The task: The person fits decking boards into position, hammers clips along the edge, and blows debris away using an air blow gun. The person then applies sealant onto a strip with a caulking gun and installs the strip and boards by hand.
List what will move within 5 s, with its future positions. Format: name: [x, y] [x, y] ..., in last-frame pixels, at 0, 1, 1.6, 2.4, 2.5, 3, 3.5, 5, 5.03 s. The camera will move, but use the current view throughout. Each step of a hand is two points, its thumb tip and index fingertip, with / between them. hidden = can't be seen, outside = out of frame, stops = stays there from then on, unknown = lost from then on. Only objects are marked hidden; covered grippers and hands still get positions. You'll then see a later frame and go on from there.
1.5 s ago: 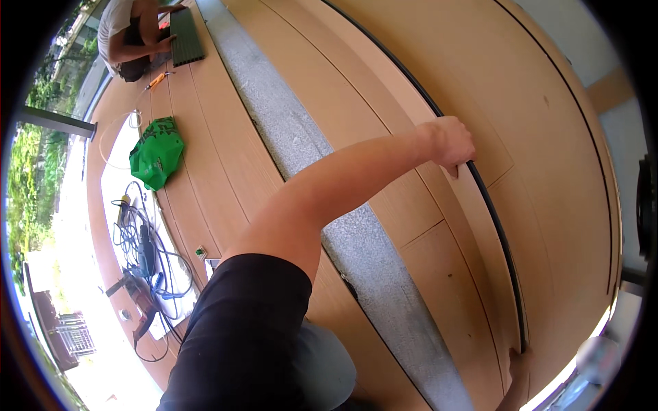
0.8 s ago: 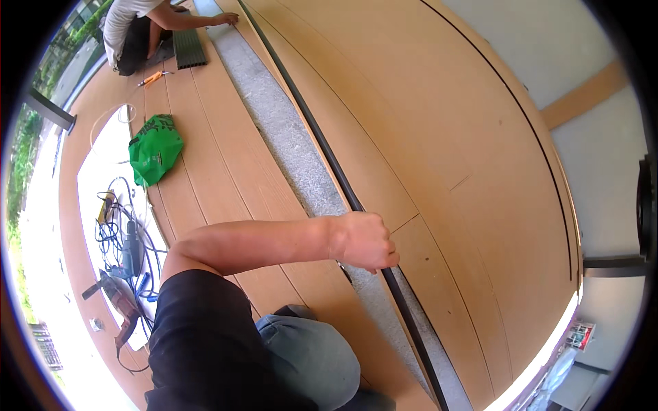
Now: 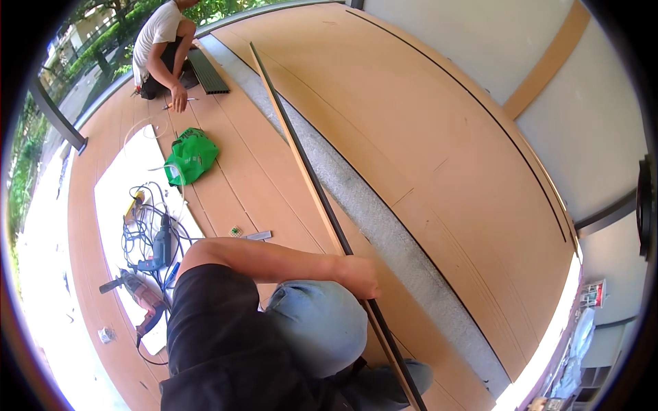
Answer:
long decking board with dark ribbed underside: [342, 247] [336, 252] [329, 255] [325, 250] [325, 256] [345, 273] [335, 252] [378, 328] [377, 325]
left hand: [358, 302]/[362, 291] [363, 294]/[363, 286] [359, 291]/[358, 289] [341, 280]/[348, 276] [339, 275]/[346, 272] [335, 276]/[344, 272] [340, 272]/[344, 268] [309, 284]/[329, 272] [310, 285]/[329, 272]
right hand: outside [447, 403]/[454, 395] [439, 405]/[447, 394] [437, 403]/[443, 394] [438, 404]/[442, 395] [427, 264]/[433, 253] [555, 173]/[557, 170] [399, 373]/[409, 360] [400, 371]/[409, 358]

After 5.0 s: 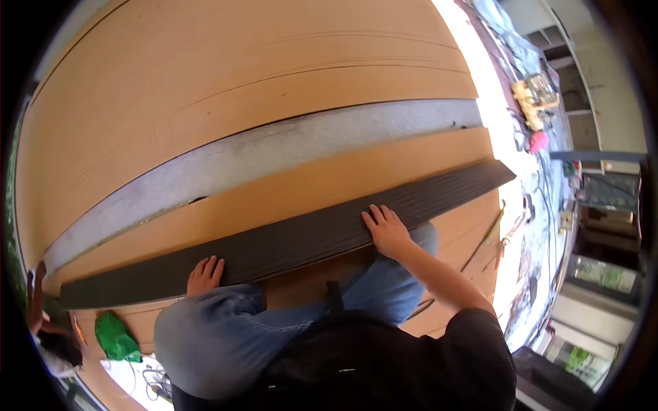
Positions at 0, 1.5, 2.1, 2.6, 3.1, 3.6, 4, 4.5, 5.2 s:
long decking board with dark ribbed underside: [298, 240] [263, 231] stops
short tan decking board: [308, 88] [331, 101] [332, 98] [341, 106] [347, 104] [316, 68] [304, 5] [290, 14] [326, 5]
left hand: [228, 285]/[222, 260] [240, 251]/[241, 241] [233, 129]/[235, 130] [235, 141]/[241, 143] [236, 135]/[251, 137] [200, 97]/[207, 91] [264, 85]/[250, 74] [267, 109]/[265, 99] [239, 119]/[240, 120]
right hand: [376, 231]/[367, 212] [375, 99]/[368, 100] [376, 101]/[373, 101] [390, 97]/[383, 95] [394, 93]/[391, 94] [397, 71]/[392, 66] [366, 6]/[361, 3] [339, 9]/[335, 8] [358, 231]/[352, 215]

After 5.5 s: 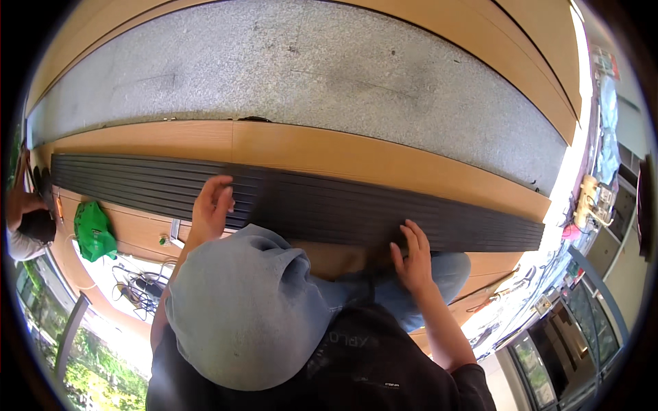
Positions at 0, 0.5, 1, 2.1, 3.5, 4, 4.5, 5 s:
long decking board with dark ribbed underside: [308, 208] [308, 208] [308, 208] [308, 208] [342, 170] [352, 170] [306, 148] [297, 122]
left hand: [228, 191]/[229, 179] [234, 240]/[247, 227] [265, 218]/[273, 206] [231, 204]/[232, 183] [213, 171]/[211, 152] [216, 168]/[216, 153] [221, 170]/[227, 153] [226, 165]/[231, 152]
right hand: [396, 244]/[404, 227] [384, 53]/[393, 54] [405, 50]/[413, 49] [380, 242]/[385, 220] [403, 201]/[407, 185] [404, 206]/[407, 190] [474, 220]/[484, 205] [480, 212]/[478, 198]

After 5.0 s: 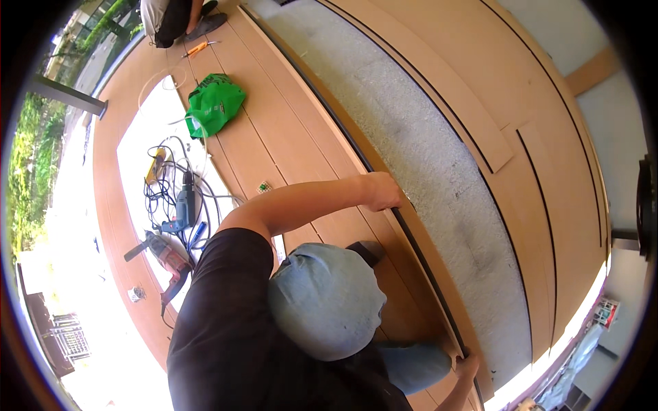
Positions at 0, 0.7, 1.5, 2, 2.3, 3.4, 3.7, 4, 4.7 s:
long decking board with dark ribbed underside: [403, 224] [437, 294] [456, 315] [409, 242] [386, 205] [397, 187] stops
black caulking gun with orange handle: outside outside outside outside outside outside outside outside [563, 339]
left hand: [386, 207]/[392, 204] [355, 200]/[378, 202] [375, 214]/[400, 222] [383, 241]/[402, 235] [380, 233]/[390, 220] [462, 115]/[446, 122] [449, 91]/[430, 98] [412, 145]/[400, 142] [463, 195]/[463, 185]
right hand: [459, 358]/[464, 348] [453, 354]/[456, 347] [455, 358]/[465, 349] [452, 362]/[470, 349] [447, 353]/[466, 341] outside outside outside [474, 399]/[471, 394]

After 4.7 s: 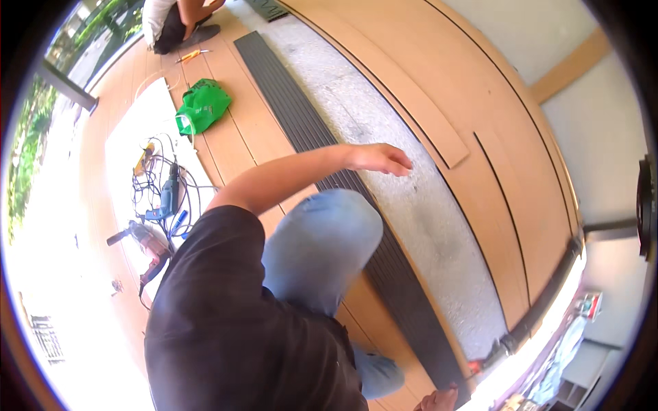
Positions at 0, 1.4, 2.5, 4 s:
black caulking gun with orange handle: [535, 313] [281, 27] [275, 37] [297, 69]
left hand: [407, 174]/[410, 169] [230, 125]/[231, 123] [237, 139]/[237, 137] [237, 139]/[237, 138]
right hand: [449, 381]/[444, 378] [288, 47]/[291, 36] [285, 47]/[287, 43] [308, 85]/[310, 81]

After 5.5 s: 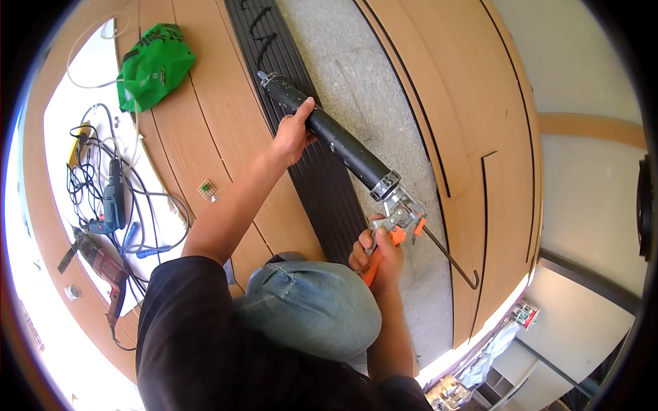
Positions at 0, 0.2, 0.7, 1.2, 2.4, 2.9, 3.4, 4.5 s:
black caulking gun with orange handle: [355, 154] [365, 158] [364, 212] [366, 204] [371, 279] [360, 317] [353, 339] [357, 317]
left hand: [312, 98]/[320, 112] [332, 102]/[337, 114] [331, 153]/[333, 162] [338, 143]/[342, 152] [358, 228]/[357, 237] [354, 266]/[351, 277] [355, 284]/[345, 296] [362, 319]/[352, 324]
right hand: [382, 226]/[375, 214] [386, 234]/[379, 223] [391, 287]/[384, 263] [380, 278]/[376, 264] [376, 342]/[370, 332] [356, 375]/[355, 359] [348, 387]/[347, 376] [337, 401]/[335, 387]

